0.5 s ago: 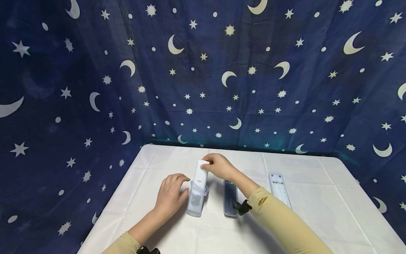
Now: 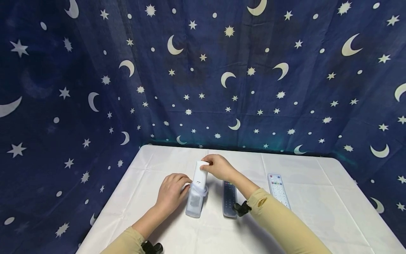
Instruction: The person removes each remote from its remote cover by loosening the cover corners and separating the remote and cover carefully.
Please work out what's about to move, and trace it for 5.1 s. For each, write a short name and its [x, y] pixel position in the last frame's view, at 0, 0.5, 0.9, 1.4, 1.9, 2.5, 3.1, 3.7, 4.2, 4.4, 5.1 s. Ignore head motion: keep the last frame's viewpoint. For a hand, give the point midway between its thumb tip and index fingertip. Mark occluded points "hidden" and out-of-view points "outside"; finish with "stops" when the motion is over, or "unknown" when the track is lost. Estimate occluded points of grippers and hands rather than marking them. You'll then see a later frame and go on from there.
white remote control: [198, 186] [199, 186] [200, 186] [200, 185] [201, 180] [200, 178] [201, 175] [201, 176] stops
left hand: [191, 185] [189, 189] [188, 199] [188, 202] [193, 199] [193, 203] [193, 209] [193, 199] [195, 195] [196, 196] [195, 192]
right hand: [202, 165] [203, 166] [204, 166] [205, 165] [205, 159] [205, 156] [208, 154] [206, 155] [205, 157] stops

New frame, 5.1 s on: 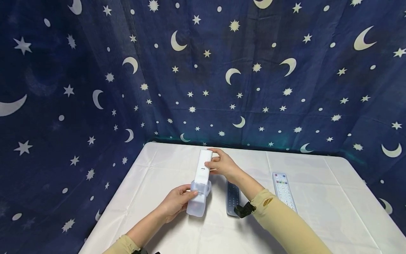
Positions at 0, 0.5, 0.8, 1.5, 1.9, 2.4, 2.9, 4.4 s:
white remote control: [202, 175] [206, 168] [206, 168] [205, 168] [207, 167] [213, 162] [214, 165] [216, 172]
translucent silicone remote cover: [199, 198] [199, 198] [200, 200] [196, 199] [194, 203] [185, 198] [180, 192] [183, 193]
left hand: [199, 190] [198, 196] [198, 197] [197, 193] [195, 197] [187, 196] [181, 189] [179, 183]
right hand: [207, 157] [212, 152] [211, 152] [211, 151] [215, 149] [221, 145] [221, 147] [223, 154]

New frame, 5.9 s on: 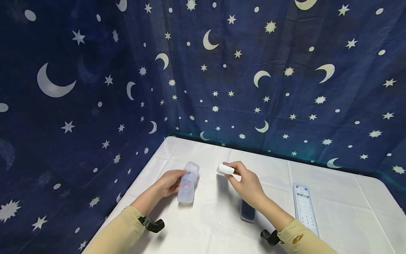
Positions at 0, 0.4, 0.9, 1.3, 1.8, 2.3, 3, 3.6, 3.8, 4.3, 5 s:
white remote control: [225, 170] [215, 182] [211, 185] [213, 187] [213, 188] [215, 189] [227, 184] stops
left hand: [188, 174] [185, 170] [186, 170] [186, 171] [185, 169] [184, 174] [183, 183] [210, 177] [230, 190] [244, 196] [244, 193]
right hand: [227, 172] [216, 187] [208, 194] [207, 201] [210, 204] [211, 206] [231, 201] [264, 191] stops

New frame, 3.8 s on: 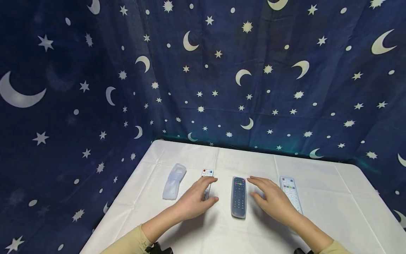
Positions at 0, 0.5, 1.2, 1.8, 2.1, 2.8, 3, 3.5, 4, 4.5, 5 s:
black remote in translucent cover: [239, 198] [239, 198] [239, 198] [239, 198] [242, 196] [243, 196] [244, 195] [242, 194] [243, 193] [242, 191] [245, 186]
left hand: [218, 188] [232, 194] [232, 191] [232, 190] [234, 191] [237, 191] [237, 189] [237, 189] [237, 188] [237, 187] [238, 182]
right hand: [251, 187] [253, 187] [253, 189] [253, 194] [251, 194] [248, 194] [248, 193] [248, 191] [248, 191] [247, 188] [249, 185]

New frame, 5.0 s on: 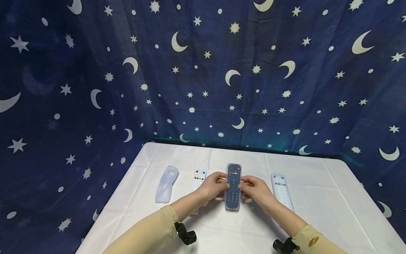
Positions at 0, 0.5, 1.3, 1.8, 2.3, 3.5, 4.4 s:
black remote in translucent cover: [233, 186] [235, 182] [234, 184] [234, 191] [233, 201] [235, 188] [236, 189]
left hand: [230, 182] [232, 180] [228, 182] [229, 190] [229, 195] [232, 184] [235, 172]
right hand: [241, 184] [241, 183] [242, 186] [241, 192] [242, 191] [242, 182] [241, 173]

